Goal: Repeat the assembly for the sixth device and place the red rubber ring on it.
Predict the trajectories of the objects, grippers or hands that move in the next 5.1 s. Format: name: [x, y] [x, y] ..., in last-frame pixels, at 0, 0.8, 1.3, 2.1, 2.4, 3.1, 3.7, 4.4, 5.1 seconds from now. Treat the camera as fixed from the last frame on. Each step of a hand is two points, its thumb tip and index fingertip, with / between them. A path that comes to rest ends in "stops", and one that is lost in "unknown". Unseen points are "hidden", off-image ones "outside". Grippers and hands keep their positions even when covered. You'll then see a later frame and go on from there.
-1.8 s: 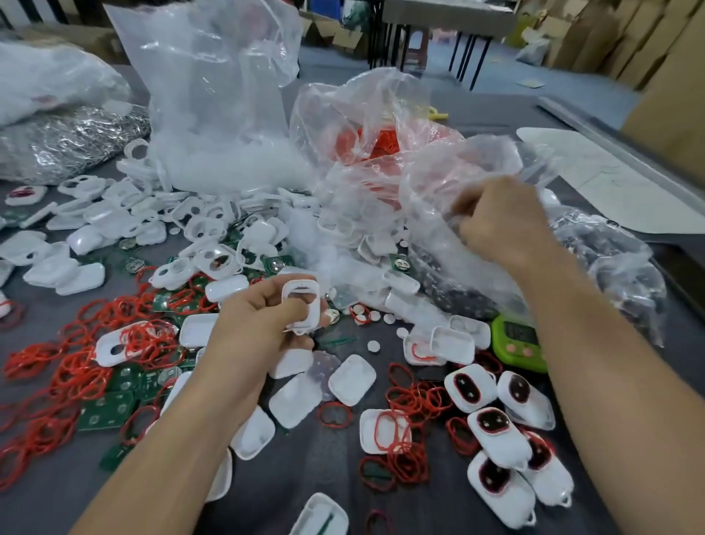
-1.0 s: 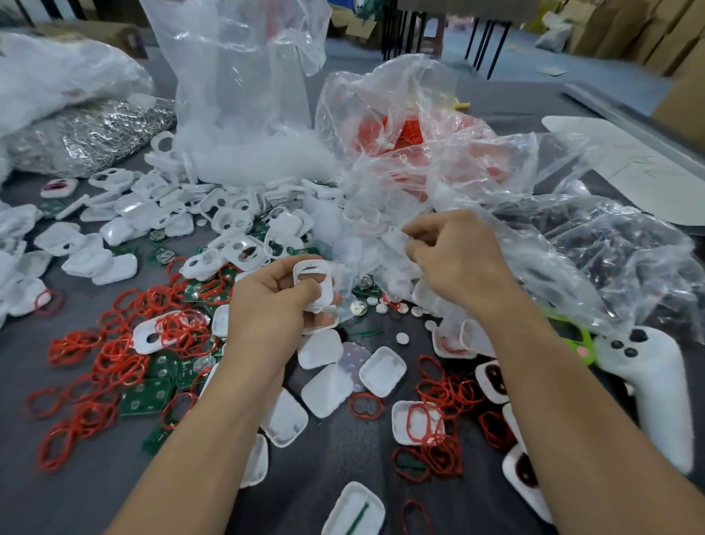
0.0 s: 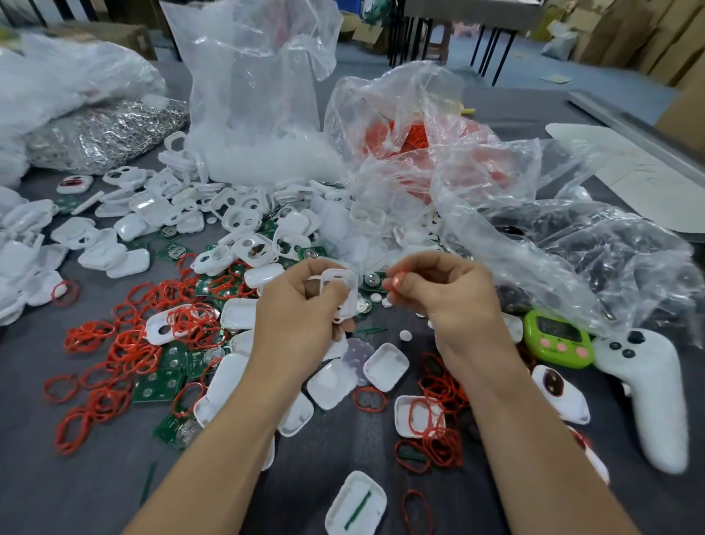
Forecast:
white plastic housing: [338, 293] [351, 296] [348, 300] [346, 293] [347, 292] [353, 309] [358, 316] [355, 313] [357, 321]
red rubber ring: [398, 280] [373, 287] [371, 294] [373, 285] [360, 286] [364, 285] [360, 292] [356, 302] [360, 305]
left hand: [340, 284]/[352, 276] [364, 277]/[367, 280] [360, 282]/[355, 284] [346, 274]/[358, 278] [333, 258]/[354, 316] [347, 271]/[385, 293] [356, 287]/[386, 303] [366, 312]/[385, 293] [363, 312]/[385, 321]
right hand: [390, 285]/[392, 273] [367, 302]/[363, 282] [365, 311]/[360, 282] [362, 295]/[373, 284] [352, 296]/[357, 273] [370, 297]/[360, 277] [372, 304]/[355, 284] [367, 303]/[349, 286] [374, 304]/[364, 292]

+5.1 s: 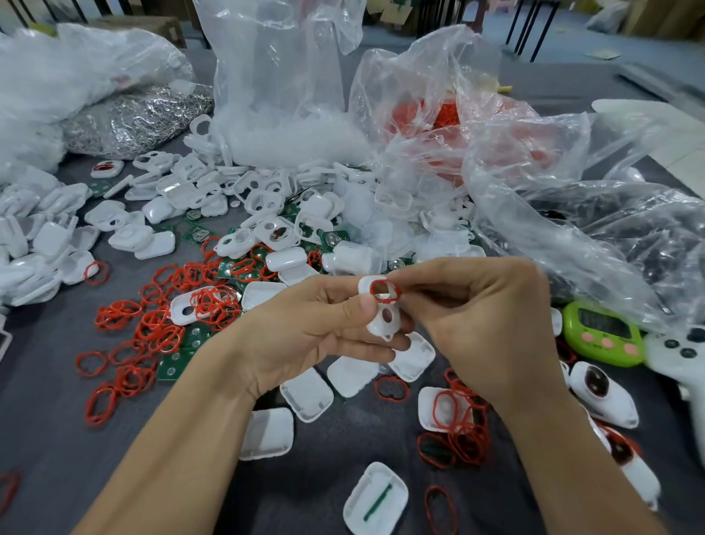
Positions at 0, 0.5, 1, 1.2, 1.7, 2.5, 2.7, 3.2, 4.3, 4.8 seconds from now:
white plastic housing: [380, 308] [379, 342] [373, 338] [375, 331] [389, 292] [329, 252] [341, 254] [342, 265] [375, 271] [380, 275]
red rubber ring: [383, 291] [383, 324] [384, 318] [382, 311] [388, 281] [330, 241] [339, 243] [343, 252] [378, 261] [384, 264]
left hand: [387, 298]/[410, 309] [388, 337]/[393, 364] [380, 342]/[395, 351] [384, 337]/[401, 347] [402, 294]/[421, 293] [327, 246]/[332, 258] [345, 253]/[338, 257] [350, 262]/[349, 257] [384, 280]/[394, 272] [387, 278]/[403, 275]
right hand: [399, 291]/[388, 277] [394, 338]/[388, 310] [389, 351]/[372, 302] [388, 341]/[374, 298] [399, 267]/[389, 255] [466, 261]/[450, 248] [427, 289]/[398, 265] [437, 285]/[417, 281] [572, 223]/[539, 229] [562, 162]/[549, 163]

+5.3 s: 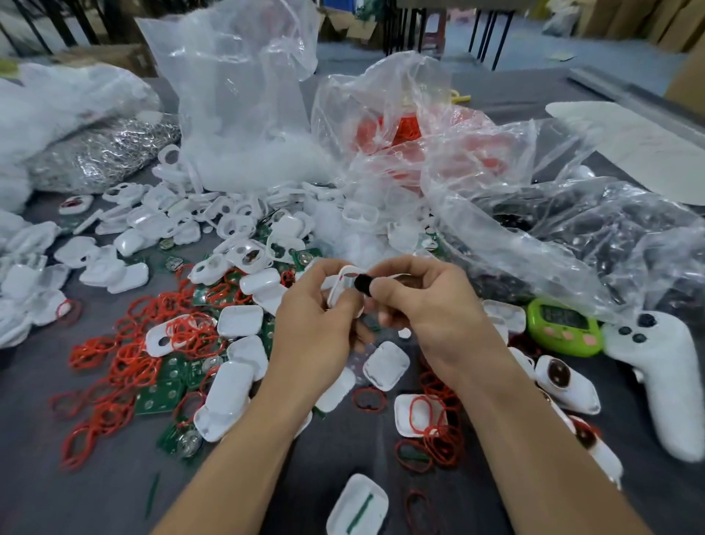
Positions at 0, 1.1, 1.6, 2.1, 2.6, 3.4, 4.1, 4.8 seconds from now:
white plastic housing: [346, 289] [361, 294] [356, 295] [360, 291] [365, 287] [358, 296] [351, 302] [364, 350]
red rubber ring: hidden hidden hidden hidden [369, 276] [358, 301] [360, 330] [361, 357]
black oval pad: [363, 285] [359, 282] [357, 285] [363, 280] [370, 274] [370, 288] [370, 298] [373, 319]
left hand: [351, 293]/[361, 277] [360, 287]/[378, 285] [357, 288]/[375, 285] [352, 287]/[360, 255] [365, 294]/[358, 254] [356, 291]/[354, 273] [349, 291]/[355, 277] [309, 287]/[325, 267]
right hand: [371, 288]/[370, 281] [367, 274]/[375, 280] [365, 275]/[368, 284] [348, 268]/[344, 299] [383, 273]/[362, 278] [368, 287]/[352, 286] [379, 300]/[375, 301] [386, 320]/[367, 306]

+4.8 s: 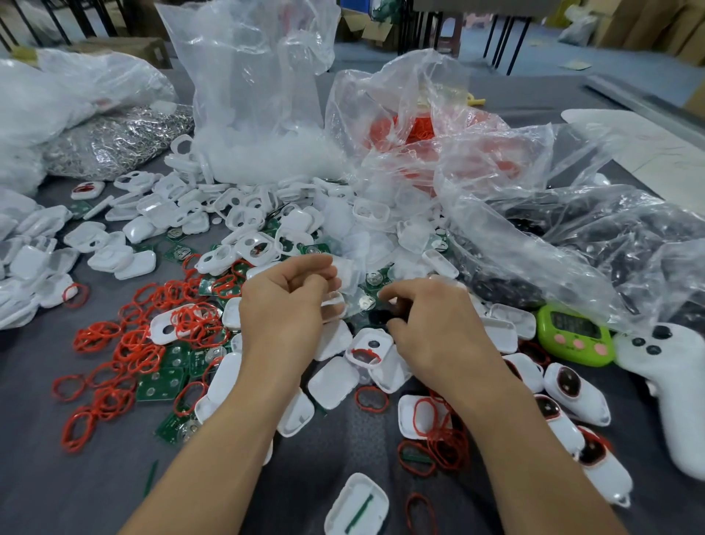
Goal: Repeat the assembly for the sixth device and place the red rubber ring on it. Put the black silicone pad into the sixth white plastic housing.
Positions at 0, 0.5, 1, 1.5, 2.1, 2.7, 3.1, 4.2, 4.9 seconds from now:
white plastic housing: [369, 347] [374, 326] [376, 299] [354, 304] [372, 311] [372, 311] [361, 312] [330, 284] [306, 289]
red rubber ring: [366, 355] [368, 325] hidden hidden hidden hidden hidden hidden hidden
black oval pad: [380, 317] [378, 299] [389, 275] [373, 285] [371, 305] [367, 302] [358, 303] [331, 272] [300, 276]
left hand: [317, 281]/[334, 262] [386, 332]/[377, 307] [377, 278]/[381, 264] [342, 276]/[347, 271] [358, 287]/[374, 279] [359, 296]/[371, 279] [352, 302]/[365, 286] [321, 269]/[339, 269] [313, 279]/[318, 261]
right hand: [393, 319]/[374, 303] [389, 308]/[387, 303] [381, 292]/[396, 282] [385, 280]/[383, 279] [377, 288]/[373, 286] [373, 285]/[379, 289] [366, 294]/[363, 305] [440, 267]/[425, 265] [396, 271]/[371, 255]

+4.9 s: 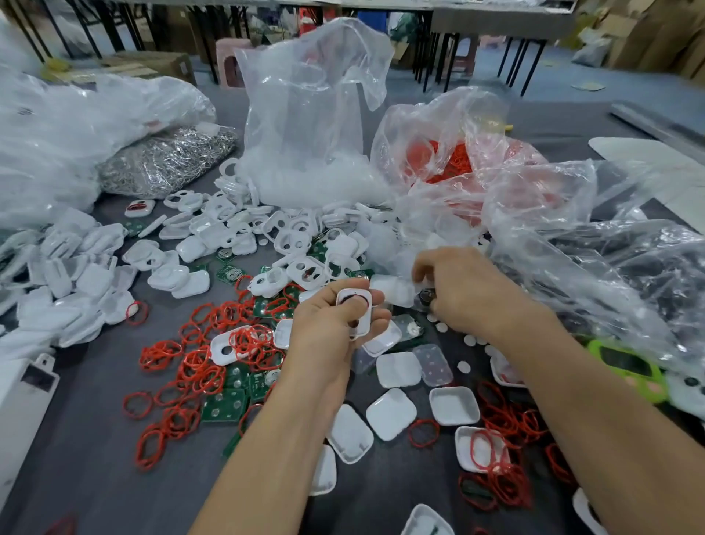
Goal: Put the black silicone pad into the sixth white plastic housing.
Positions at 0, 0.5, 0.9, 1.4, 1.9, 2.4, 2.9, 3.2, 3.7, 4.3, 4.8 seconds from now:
white plastic housing: [354, 312] [362, 313] [369, 319] [379, 310] [391, 311] [394, 316] [396, 316] [402, 319] [420, 311] [408, 320] [392, 312]
black oval pad: [354, 301] [364, 302] [370, 308] [376, 298] [385, 303] [390, 309] [391, 309] [398, 310] [420, 302] [409, 310] [393, 303]
small white round button: hidden hidden hidden [421, 311] [405, 316] [399, 322] hidden hidden hidden hidden [392, 322]
left hand: [365, 304]/[371, 288] [370, 314]/[378, 288] [376, 318]/[385, 294] [370, 277]/[387, 277] [374, 286]/[394, 278] [388, 293]/[397, 284] [384, 296]/[401, 283] [400, 298]/[417, 286] [413, 315]/[438, 290] [405, 311]/[431, 314] [390, 307]/[404, 300]
right hand: [440, 298]/[416, 281] [476, 288]/[451, 279] [443, 311]/[439, 317] [415, 312]/[420, 319] [407, 310]/[410, 315] [398, 312]/[401, 321] [401, 308]/[430, 319] [402, 317]/[394, 313] [423, 314]/[424, 319] [417, 322]/[416, 337] [490, 271]/[482, 281]

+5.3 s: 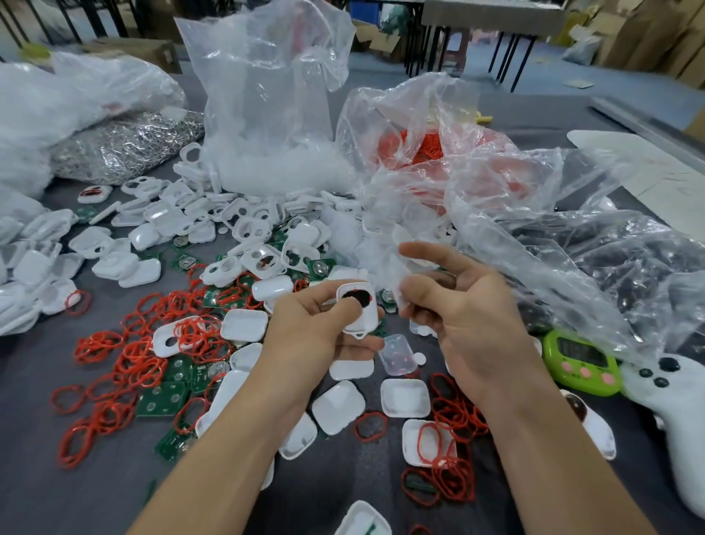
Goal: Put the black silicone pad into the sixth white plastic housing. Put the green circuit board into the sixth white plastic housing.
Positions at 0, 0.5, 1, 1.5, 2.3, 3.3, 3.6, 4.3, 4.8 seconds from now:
white plastic housing: [357, 309] [363, 314] [370, 324] [377, 336] [369, 326] [356, 322] [353, 320] [374, 329] [373, 329]
translucent silicone pad: [394, 276] [380, 288] [381, 318] [378, 332] [369, 324] [356, 320] [353, 318] hidden hidden
green circuit board: hidden hidden hidden hidden [391, 300] [398, 291] [403, 293] [375, 324] [372, 326]
left hand: [359, 302]/[373, 292] [356, 299]/[377, 293] [357, 306]/[388, 301] [371, 302]/[400, 317] [368, 314]/[391, 307] [362, 313]/[376, 303] [359, 311]/[371, 304] [360, 301]/[392, 310] [364, 302]/[391, 312]
right hand: [398, 284]/[397, 256] [394, 289]/[398, 288] [391, 292]/[392, 286] [373, 307]/[366, 304] [407, 283]/[399, 287] [378, 287]/[403, 281] [410, 291]/[411, 286] [386, 301]/[373, 295] [379, 309]/[371, 308]

